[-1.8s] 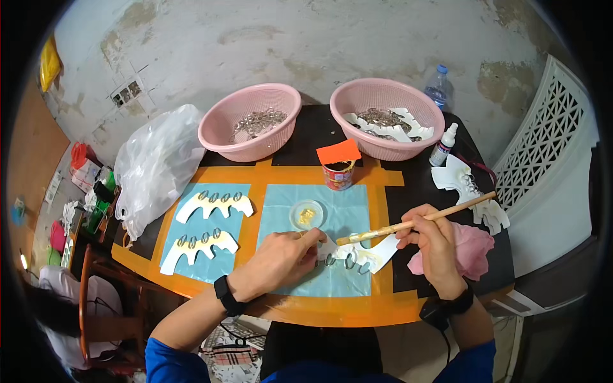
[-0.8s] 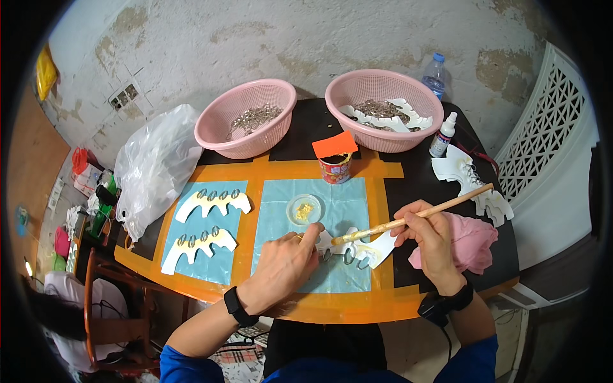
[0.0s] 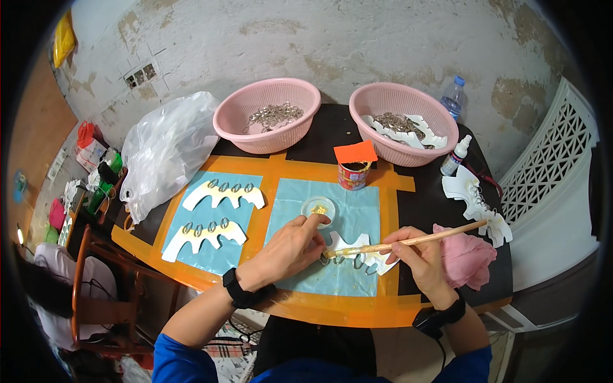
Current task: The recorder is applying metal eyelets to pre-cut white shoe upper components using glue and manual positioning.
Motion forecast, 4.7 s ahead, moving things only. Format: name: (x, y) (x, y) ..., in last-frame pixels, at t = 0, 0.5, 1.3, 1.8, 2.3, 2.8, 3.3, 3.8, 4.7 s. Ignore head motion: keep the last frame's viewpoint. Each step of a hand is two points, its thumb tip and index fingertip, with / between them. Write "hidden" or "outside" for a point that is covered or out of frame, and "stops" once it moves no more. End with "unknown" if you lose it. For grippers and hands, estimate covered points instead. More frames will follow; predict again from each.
wooden glue brush: (406, 242) (410, 254) (404, 189) (432, 158) (418, 151) (413, 161) (407, 133) (411, 149) (410, 153)
left hand: (322, 249)/(328, 223) (324, 250)/(330, 221) (323, 251)/(328, 232) (327, 250)/(332, 234) (326, 252)/(332, 234) (326, 252)/(332, 236) (325, 251)/(332, 237) (326, 251)/(333, 236) (322, 249)/(328, 218)
right hand: (394, 245)/(385, 242) (398, 258)/(392, 253) (408, 187)/(402, 184) (431, 156)/(429, 156) (404, 151)/(401, 151) (409, 155)/(396, 160) (398, 131)/(391, 146) (421, 137)/(412, 149) (343, 248)/(341, 242)

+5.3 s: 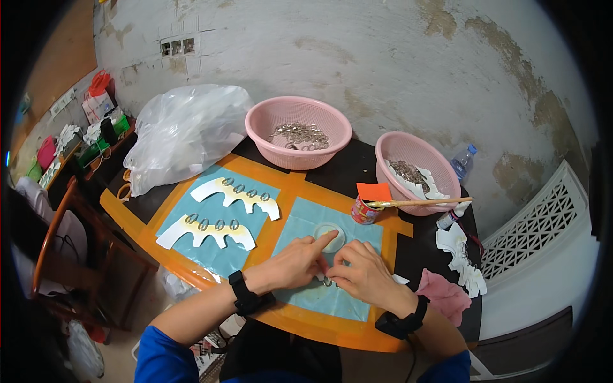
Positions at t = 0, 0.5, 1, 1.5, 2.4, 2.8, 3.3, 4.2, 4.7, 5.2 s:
white shoe upper piece with eyelets: (329, 280) (329, 279) (330, 279) (335, 274) (333, 271) (330, 274) (326, 273) (336, 276) (347, 279) (351, 277)
left hand: (314, 268)/(337, 230) (314, 271)/(339, 230) (313, 272)/(342, 233) (318, 275)/(348, 239) (308, 281)/(340, 245) (315, 277)/(338, 244) (309, 274)/(318, 230) (324, 276)/(325, 248) (326, 276)/(330, 244) (329, 278)/(348, 230)
right hand: (335, 279)/(333, 276) (338, 278)/(329, 278) (332, 275)/(334, 273) (349, 285)/(339, 282) (341, 288)/(338, 280) (338, 291)/(336, 282) (338, 288)/(336, 282) (345, 277)/(334, 265) (352, 263)/(344, 253) (357, 253)/(351, 245)

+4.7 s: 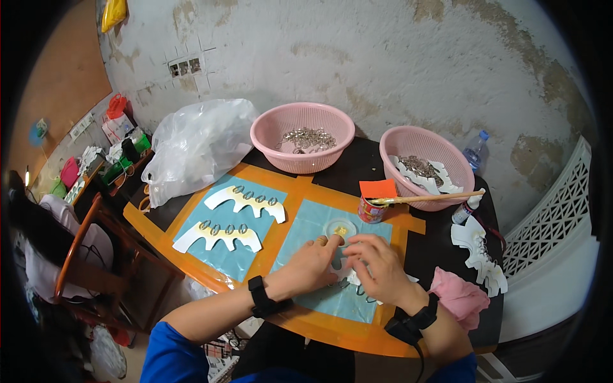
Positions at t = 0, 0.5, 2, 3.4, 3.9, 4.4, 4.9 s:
white shoe upper piece with eyelets: (353, 279) (357, 277) (351, 283) (344, 287) (341, 289) (335, 287) (337, 282)
left hand: (334, 276)/(338, 244) (336, 278)/(352, 229) (340, 270)/(334, 231) (338, 287)/(347, 248) (343, 284)/(340, 254) (339, 261)/(329, 254) (333, 233)/(340, 234)
right hand: (356, 262)/(348, 253) (363, 252)/(358, 245) (345, 267)/(349, 245) (351, 264)/(335, 269) (358, 257)/(341, 261) (353, 259)/(339, 261) (344, 263)/(337, 266)

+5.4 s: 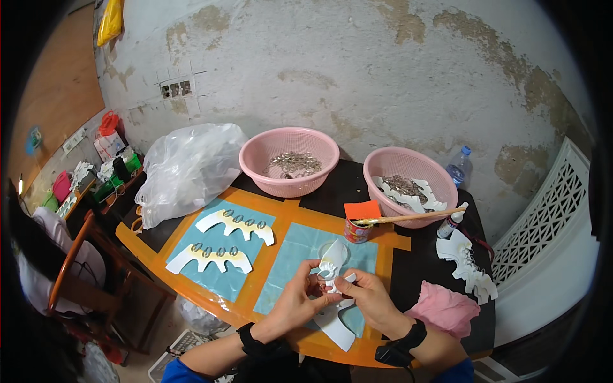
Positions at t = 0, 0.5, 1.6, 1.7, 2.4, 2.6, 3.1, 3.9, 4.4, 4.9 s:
white shoe upper piece with eyelets: (332, 295) (330, 285) (337, 312) stops
left hand: (340, 297)/(327, 267) (323, 279)/(320, 264) (327, 308)/(336, 295) (329, 308)/(336, 294) (332, 309)/(347, 290) (331, 308)/(346, 283) (327, 308)/(347, 285) (328, 312)/(343, 286) (327, 307)/(337, 284) (318, 319)/(343, 294)
right hand: (338, 277)/(333, 284) (327, 294)/(325, 289) (345, 307)/(345, 302) (342, 311)/(342, 308) (342, 315)/(344, 312) (341, 314)/(343, 310) (338, 312)/(342, 312) (340, 317)/(349, 307) (339, 312)/(345, 306) (343, 309)/(347, 304)

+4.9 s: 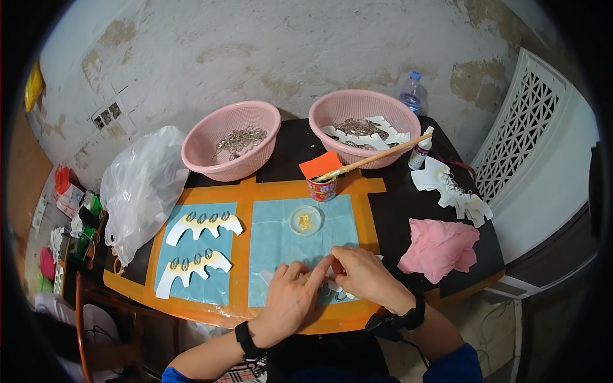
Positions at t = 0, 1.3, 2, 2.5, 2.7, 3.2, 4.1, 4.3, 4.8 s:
white shoe upper piece with eyelets: (329, 282) (331, 278) (329, 279) (331, 279) (330, 280) (314, 281) (328, 283) (323, 289) (449, 222)
left hand: (315, 293)/(330, 259) (327, 294)/(321, 258) (319, 288)/(325, 271) (318, 292)/(315, 260) (319, 297)/(315, 259) (281, 288)/(254, 263) (290, 297)/(294, 286) (310, 325)/(317, 309) (272, 321)/(275, 307)
right hand: (336, 274)/(338, 267) (369, 288)/(353, 277) (370, 275)/(358, 266) (369, 293)/(352, 284) (370, 288)/(356, 280) (352, 279)/(340, 270) (348, 324)/(339, 323) (356, 313)/(331, 311) (458, 222)/(446, 197)

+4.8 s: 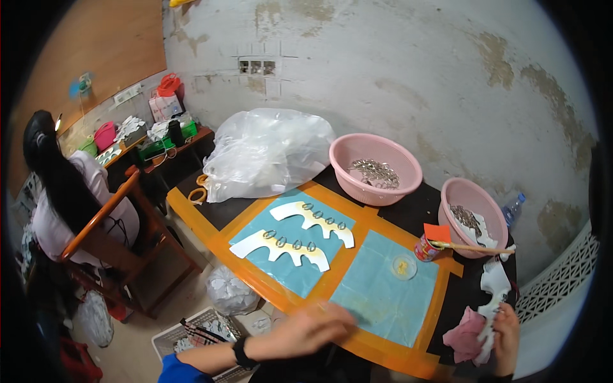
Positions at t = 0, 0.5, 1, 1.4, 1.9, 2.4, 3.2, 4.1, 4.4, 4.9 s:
white shoe upper piece with eyelets: (489, 324) (500, 308) stops
white shoe upper piece with eyelets: (282, 247) (299, 252) (309, 265) (311, 290) (364, 306) (375, 311) (370, 314) stops
oval metal eyelet: (269, 235) (269, 235) (310, 253) (300, 279) (353, 292) (369, 296) (367, 299) (366, 301) stops
left hand: (343, 331)/(355, 320) (272, 248)/(265, 232) (300, 269)/(305, 246) (291, 292)/(299, 271) (342, 302)/(354, 284) (356, 303)/(358, 280) (351, 307)/(353, 286) (348, 312)/(348, 273) (349, 313)/(351, 275) (352, 312)/(350, 277)
right hand: (495, 326)/(498, 304) (513, 310)/(513, 301) (398, 291)/(384, 265) (326, 283)/(312, 282) (385, 300)/(371, 301) (372, 294)/(369, 293) (368, 298)/(367, 298) (368, 300)/(366, 300) stops

